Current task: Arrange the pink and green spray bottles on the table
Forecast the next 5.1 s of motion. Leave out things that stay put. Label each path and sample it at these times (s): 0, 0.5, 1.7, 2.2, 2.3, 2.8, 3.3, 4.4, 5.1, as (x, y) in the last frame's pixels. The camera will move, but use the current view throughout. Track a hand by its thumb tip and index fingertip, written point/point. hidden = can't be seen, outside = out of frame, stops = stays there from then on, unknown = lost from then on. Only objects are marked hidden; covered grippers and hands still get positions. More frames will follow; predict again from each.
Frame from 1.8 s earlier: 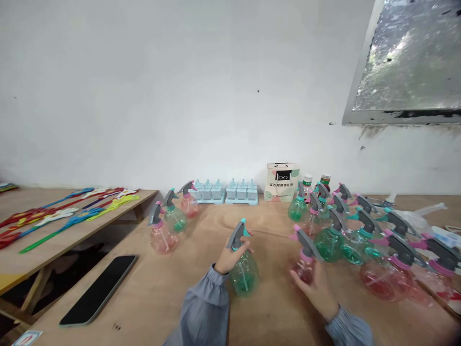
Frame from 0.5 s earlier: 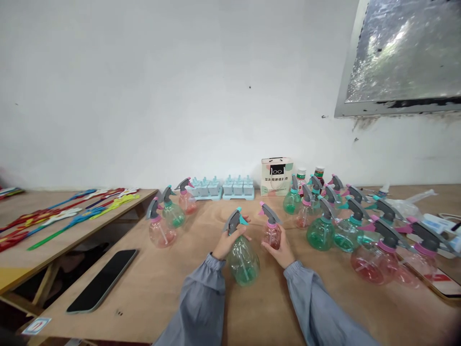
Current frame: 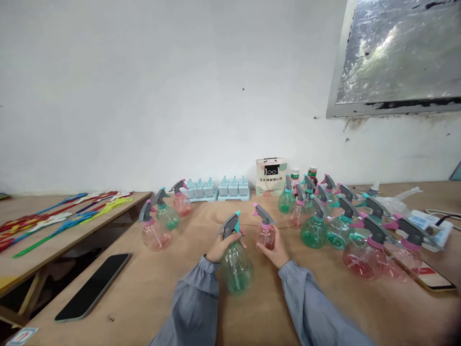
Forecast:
green spray bottle: (236, 261) (231, 269) hidden (134, 254) stops
pink spray bottle: (266, 235) (265, 235) (265, 235) (265, 236) (262, 237) (240, 254) (230, 263) (227, 265) (223, 259)
green spray bottle: (314, 229) (314, 229) (314, 229) (314, 229) (314, 229) (314, 229) (289, 232) (274, 237) (274, 237)
right hand: (258, 243)/(270, 224) (258, 243)/(269, 224) (257, 244)/(268, 224) (257, 246)/(269, 224) (256, 247)/(266, 225) (289, 234)/(306, 219) (283, 230)/(297, 220) (270, 238)/(280, 224) (270, 238)/(280, 224)

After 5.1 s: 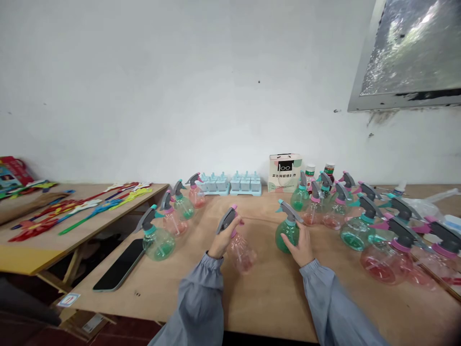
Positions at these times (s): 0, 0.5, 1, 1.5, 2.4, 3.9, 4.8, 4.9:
pink spray bottle: (241, 249) (222, 230) (213, 200) (213, 198) (212, 193) stops
green spray bottle: (287, 234) (287, 234) (282, 232) (280, 232) (245, 240) (251, 251) (247, 250) (235, 242)
pink spray bottle: (313, 210) (313, 210) (313, 210) (313, 210) (313, 210) (287, 227) stops
left hand: (241, 216)/(240, 209) (228, 219)/(218, 210) (219, 201)/(210, 196) unknown
right hand: (283, 234)/(294, 221) (283, 234)/(293, 220) (277, 238)/(290, 222) (275, 241)/(289, 223) (300, 209)/(322, 204) (280, 235)/(295, 219) stops

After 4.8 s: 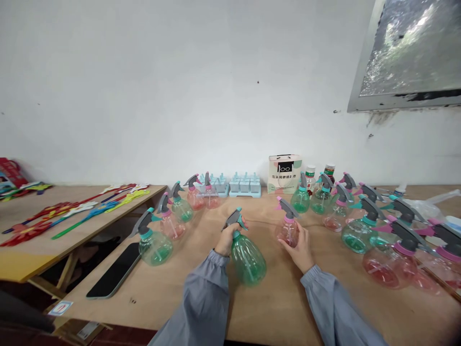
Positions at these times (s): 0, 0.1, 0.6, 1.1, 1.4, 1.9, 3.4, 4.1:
green spray bottle: (247, 255) (234, 247) (206, 239) (205, 219) (205, 207) stops
pink spray bottle: (287, 230) (288, 230) (287, 230) (286, 231) (276, 237) (252, 246) (253, 260) hidden
green spray bottle: (300, 197) (300, 197) (300, 197) (300, 197) (300, 197) (301, 197) (288, 241) (288, 241)
left hand: (240, 226)/(243, 220) (236, 221)/(237, 214) (211, 226)/(202, 223) unknown
right hand: (281, 239)/(295, 221) (280, 238)/(295, 221) (279, 239)/(294, 221) (278, 239)/(293, 222) (268, 247)/(284, 229) (293, 199)/(307, 194) (283, 240)/(290, 229) (283, 240)/(290, 228)

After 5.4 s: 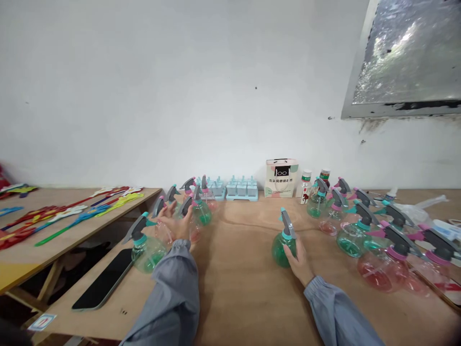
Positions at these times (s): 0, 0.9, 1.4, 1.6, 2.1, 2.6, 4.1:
green spray bottle: (285, 245) (256, 262) (256, 263) (255, 263) (256, 263) (256, 259) (180, 249)
pink spray bottle: (384, 264) (384, 264) (315, 257) (286, 240) (282, 239) (283, 242) (281, 243)
left hand: (190, 205)/(169, 207) (264, 241)/(265, 227) (257, 234)/(260, 225) (255, 229)/(259, 226) (252, 231)/(256, 228) (252, 231)/(256, 226) (172, 224)/(155, 231)
right hand: (285, 244)/(287, 233) (392, 265)/(459, 264) (306, 258)/(319, 245) (278, 242)/(287, 233) (274, 242)/(283, 232) stops

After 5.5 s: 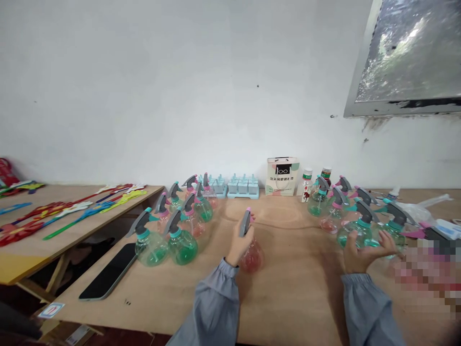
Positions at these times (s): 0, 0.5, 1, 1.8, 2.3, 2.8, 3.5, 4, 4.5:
pink spray bottle: (251, 250) (244, 244) (245, 245) (247, 250) (243, 245) (248, 244) (246, 249) (236, 225) (226, 197)
green spray bottle: (357, 233) (314, 238) (285, 235) (283, 239) stops
left hand: (253, 226)/(253, 215) (247, 217)/(249, 206) (247, 217)/(244, 202) (251, 215)/(250, 220) (240, 208)/(244, 218) (249, 212)/(251, 211) (252, 216)/(253, 218) (245, 225)/(233, 212) (232, 196)/(222, 191)
right hand: (348, 231)/(377, 228) (306, 234)/(324, 226) (281, 234)/(289, 225) (279, 238)/(285, 229) stops

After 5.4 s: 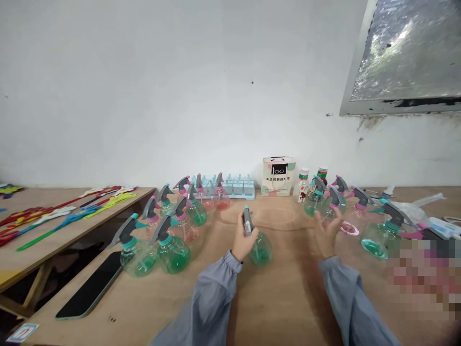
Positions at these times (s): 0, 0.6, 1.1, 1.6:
green spray bottle: (257, 245) (248, 255) (243, 262) (243, 267)
pink spray bottle: (331, 214) (297, 229) (281, 240) (282, 239)
left hand: (255, 227)/(251, 211) (246, 229)/(253, 220) (244, 231)/(253, 226) (245, 236)/(251, 233)
right hand: (315, 215)/(331, 206) (291, 229)/(301, 221) (272, 244)/(283, 230) (274, 244)/(284, 231)

